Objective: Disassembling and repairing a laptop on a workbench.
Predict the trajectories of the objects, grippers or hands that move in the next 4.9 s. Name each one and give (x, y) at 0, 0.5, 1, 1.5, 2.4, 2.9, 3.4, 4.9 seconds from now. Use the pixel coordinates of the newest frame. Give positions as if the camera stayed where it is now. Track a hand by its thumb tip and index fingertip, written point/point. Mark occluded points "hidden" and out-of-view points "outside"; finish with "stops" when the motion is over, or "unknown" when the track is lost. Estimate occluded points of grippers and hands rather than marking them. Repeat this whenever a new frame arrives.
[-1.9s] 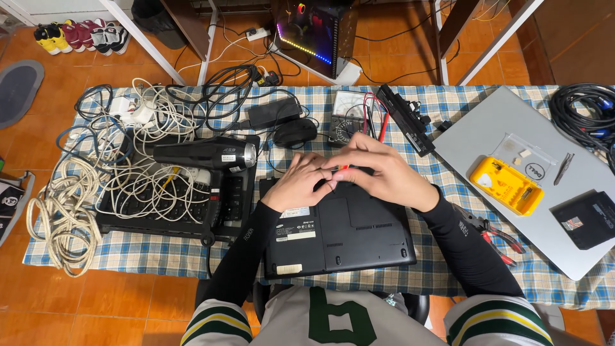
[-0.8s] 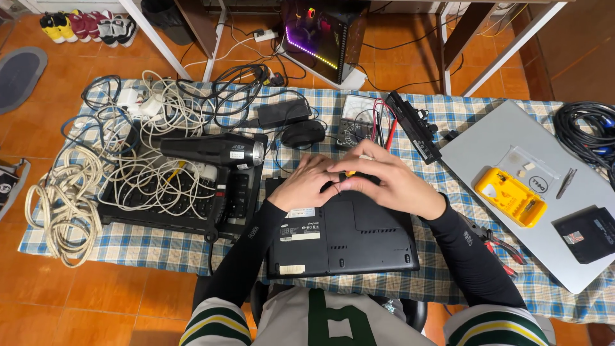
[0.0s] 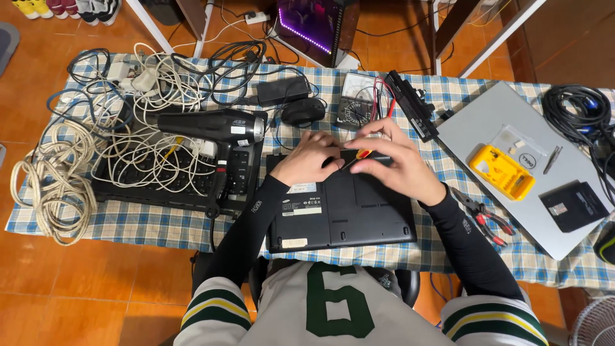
black Samsung laptop: (341, 202) (341, 202) (341, 202) (341, 202) (334, 182) (340, 175) (336, 188) (392, 164)
yellow and red screwdriver: (358, 158) (372, 156) (375, 146) (373, 138) (460, 179) (439, 164) stops
left hand: (341, 164)/(336, 160) (339, 165)/(333, 161) (340, 161)/(332, 157) (338, 153)/(333, 149) (276, 185)/(266, 168) (279, 195)/(263, 176) (292, 181)/(289, 173) (356, 245)/(374, 247)
right hand: (355, 163)/(349, 142) (368, 159)/(374, 136) (370, 161)/(382, 141) (373, 161)/(388, 140) (461, 190)/(474, 193) (410, 182)/(415, 170) (408, 188)/(409, 175) (412, 171)/(409, 143)

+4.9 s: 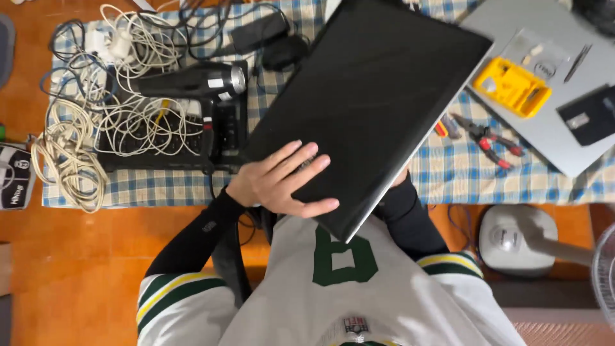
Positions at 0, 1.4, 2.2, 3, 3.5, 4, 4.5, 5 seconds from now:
black Samsung laptop: (365, 111) (332, 132) (340, 133) stops
left hand: (331, 198)/(342, 199) (275, 124)/(264, 133) (303, 225)/(298, 200) (298, 208)/(305, 205) (269, 206)/(304, 199) (301, 221)/(314, 224) (309, 249)/(302, 255) (299, 190)/(325, 194)
right hand: (384, 115)/(381, 85) (394, 117)/(413, 138) (435, 68)/(432, 107) (475, 57)/(469, 89) (478, 54)/(471, 84) outside/(598, 63) (599, 76)/(574, 84) (550, 67)/(551, 69)

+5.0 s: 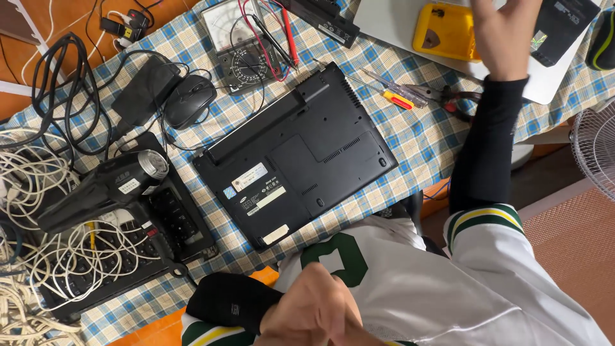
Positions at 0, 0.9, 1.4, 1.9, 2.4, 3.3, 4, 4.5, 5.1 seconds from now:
left hand: (293, 343)/(322, 323) outside/(310, 332) outside/(332, 345) (184, 156)/(178, 134) (206, 144)/(191, 132) (211, 137)/(203, 143) (192, 147)/(193, 143) (227, 148)/(212, 156) (254, 158)/(235, 146)
right hand: outside (452, 26)/(450, 19) (461, 6)/outside (392, 36)/(387, 34) (305, 114)/(292, 104) (318, 86)/(310, 70) (326, 74)/(315, 69) (338, 54)/(347, 59) (328, 69)/(356, 84)

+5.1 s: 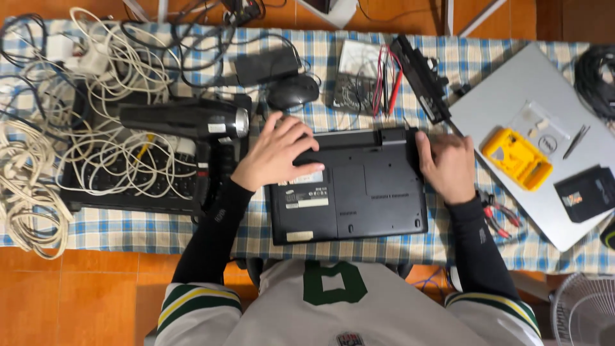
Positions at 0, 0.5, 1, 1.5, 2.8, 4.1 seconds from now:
left hand: (321, 169)/(310, 150) (322, 167)/(306, 153) (315, 154)/(306, 141) (335, 194)/(340, 155) (333, 177)/(332, 154) (321, 204)/(308, 185)
right hand: (419, 136)/(432, 159) (423, 137)/(429, 161) (425, 140)/(427, 160) (422, 142)/(419, 139) (411, 150)/(409, 144) (407, 154)/(409, 142)

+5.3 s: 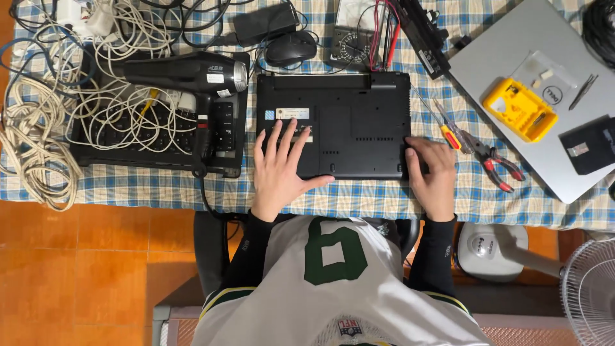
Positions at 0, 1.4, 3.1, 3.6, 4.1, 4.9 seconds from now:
left hand: (332, 180)/(306, 129) outside/(338, 342) outside unknown

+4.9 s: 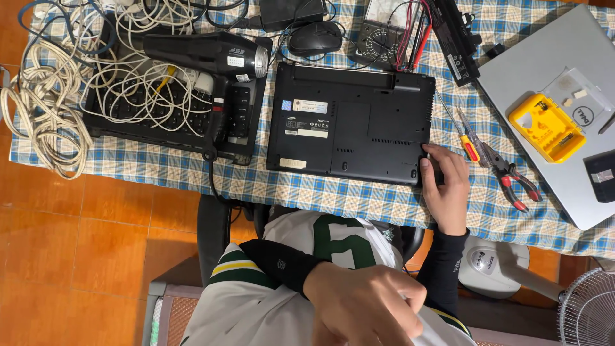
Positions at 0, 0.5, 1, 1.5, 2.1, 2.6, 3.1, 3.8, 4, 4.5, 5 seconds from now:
clear-handled screwdriver: (473, 137) (473, 137) (473, 137) (473, 137) (473, 137) (473, 137) (473, 137) (473, 137) (473, 137) (483, 148) (504, 155)
right hand: (424, 161)/(426, 150) (425, 161)/(427, 151) (425, 161)/(427, 150) (426, 160)/(429, 149) (424, 160)/(427, 149) (426, 158)/(428, 148) (430, 162)/(432, 151) (425, 167)/(427, 150) (426, 167)/(429, 149) (490, 158)/(493, 152) (500, 158)/(504, 154)

